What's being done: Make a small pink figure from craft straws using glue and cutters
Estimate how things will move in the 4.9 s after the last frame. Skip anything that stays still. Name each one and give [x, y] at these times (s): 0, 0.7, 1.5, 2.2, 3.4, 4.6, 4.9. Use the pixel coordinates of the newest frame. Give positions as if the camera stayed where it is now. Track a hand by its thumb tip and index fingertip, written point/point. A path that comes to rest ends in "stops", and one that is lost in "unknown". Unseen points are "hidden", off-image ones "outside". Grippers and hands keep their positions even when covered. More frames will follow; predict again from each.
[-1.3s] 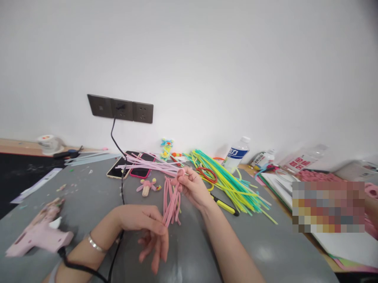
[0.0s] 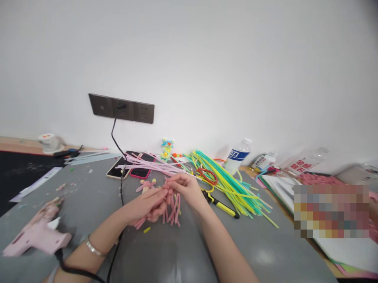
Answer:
yellow and black cutters: [215, 201] [207, 207] [180, 223] [187, 218] [209, 199] stops
pink craft straw: [157, 200] [155, 191] [159, 185] [163, 185] [157, 181] [168, 175] [172, 183]
left hand: [172, 190]/[169, 206] [166, 182]/[166, 192] [165, 185]/[168, 194] [164, 187]/[172, 189] [160, 177]/[156, 182] [152, 174]/[170, 166] [152, 176]/[171, 168]
right hand: [167, 183]/[167, 183] [216, 225]/[214, 204] [184, 249]/[175, 239] [181, 228]/[179, 227] [156, 189]/[155, 190] unknown

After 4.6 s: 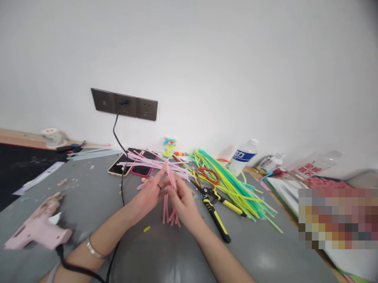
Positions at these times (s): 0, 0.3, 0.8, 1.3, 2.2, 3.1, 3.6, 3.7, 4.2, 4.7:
pink craft straw: [170, 175] [173, 183] [176, 182] [180, 180] [215, 170] [200, 171] [192, 169] [192, 165] [183, 176] [164, 186]

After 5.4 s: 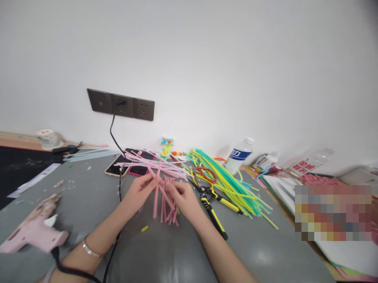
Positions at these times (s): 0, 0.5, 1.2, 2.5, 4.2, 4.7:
pink craft straw: [158, 187] [152, 179] [156, 182] [152, 180] [151, 187] [151, 187]
left hand: [161, 179]/[161, 186] [160, 173]/[157, 183] [169, 187]/[167, 189] [165, 181]/[160, 186] [161, 176]/[161, 180] [162, 177]/[161, 180]
right hand: [167, 183]/[167, 198] [175, 190]/[180, 195] [175, 184]/[180, 190] [162, 191]/[164, 196] [165, 191]/[167, 203] [169, 184]/[171, 198]

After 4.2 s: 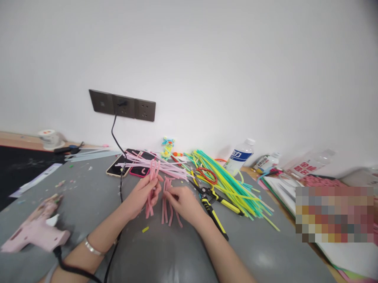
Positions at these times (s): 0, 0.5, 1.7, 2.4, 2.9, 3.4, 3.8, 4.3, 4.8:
pink craft straw: hidden hidden hidden hidden [168, 161] [168, 142] [164, 175] [168, 175] [169, 174]
pink craft straw: hidden hidden hidden hidden hidden [177, 158] [173, 179] [178, 180] [178, 180]
left hand: [162, 177]/[161, 181] [163, 178]/[162, 180] [170, 191]/[175, 195] [168, 185]/[169, 191] [164, 180]/[166, 186] [158, 174]/[160, 170] [152, 170]/[157, 170] [152, 171]/[152, 171] [152, 170]/[153, 171]
right hand: [166, 191]/[168, 204] [170, 184]/[172, 198] [165, 170]/[164, 171] [173, 159]/[176, 164] [179, 161]/[176, 165] [180, 159]/[176, 165] [180, 179]/[179, 191] [191, 181]/[185, 191] [194, 184]/[187, 192]

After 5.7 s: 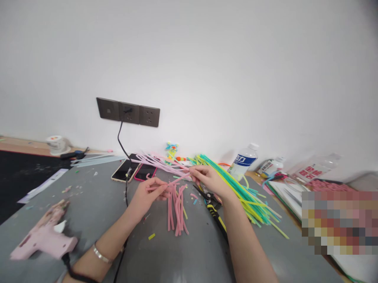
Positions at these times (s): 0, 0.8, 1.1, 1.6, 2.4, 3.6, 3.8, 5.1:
pink craft straw: [178, 180] [182, 190] [182, 184] [186, 169] [182, 189] [181, 197] [182, 197] [171, 178]
pink craft straw: [186, 191] [191, 201] stops
left hand: [170, 185]/[166, 187] [156, 173]/[164, 173] [164, 179]/[167, 184] [169, 183]/[171, 178] [185, 209]/[185, 220] [179, 202]/[167, 219] [178, 202]/[166, 216] [168, 186]/[160, 208]
right hand: [188, 170]/[184, 176] [180, 189]/[176, 196] [179, 182]/[177, 189] [188, 164]/[187, 174] [187, 168]/[195, 180] [198, 161]/[192, 182] [199, 162]/[193, 181] [217, 218]/[223, 197]

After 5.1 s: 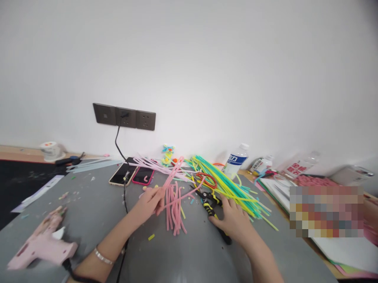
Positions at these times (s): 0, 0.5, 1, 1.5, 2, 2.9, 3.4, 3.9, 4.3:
yellow and black cutters: [211, 205] [231, 215] [232, 211] [206, 209] [200, 198] [217, 196] [216, 207] [219, 208] [233, 215]
pink craft straw: [169, 179] [169, 179] [169, 179] [173, 180] [173, 181] [169, 188] [170, 195] hidden hidden
pink craft straw: [184, 196] [184, 196] [184, 196] [184, 196] [184, 196] [184, 196] [184, 196] [186, 189] [178, 169]
left hand: [166, 188]/[159, 209] [166, 187]/[160, 207] [166, 188]/[159, 208] [167, 190]/[160, 209] [168, 191]/[160, 209] [170, 191]/[162, 208] [171, 202]/[171, 202] [163, 198]/[163, 204] [164, 189]/[163, 193]
right hand: [214, 216]/[218, 196] [230, 223]/[233, 223] [235, 214]/[222, 212] [215, 203]/[191, 208] [206, 189]/[189, 196] [212, 190]/[207, 190] [206, 207]/[212, 202] [213, 209]/[224, 203] [197, 189]/[191, 171]

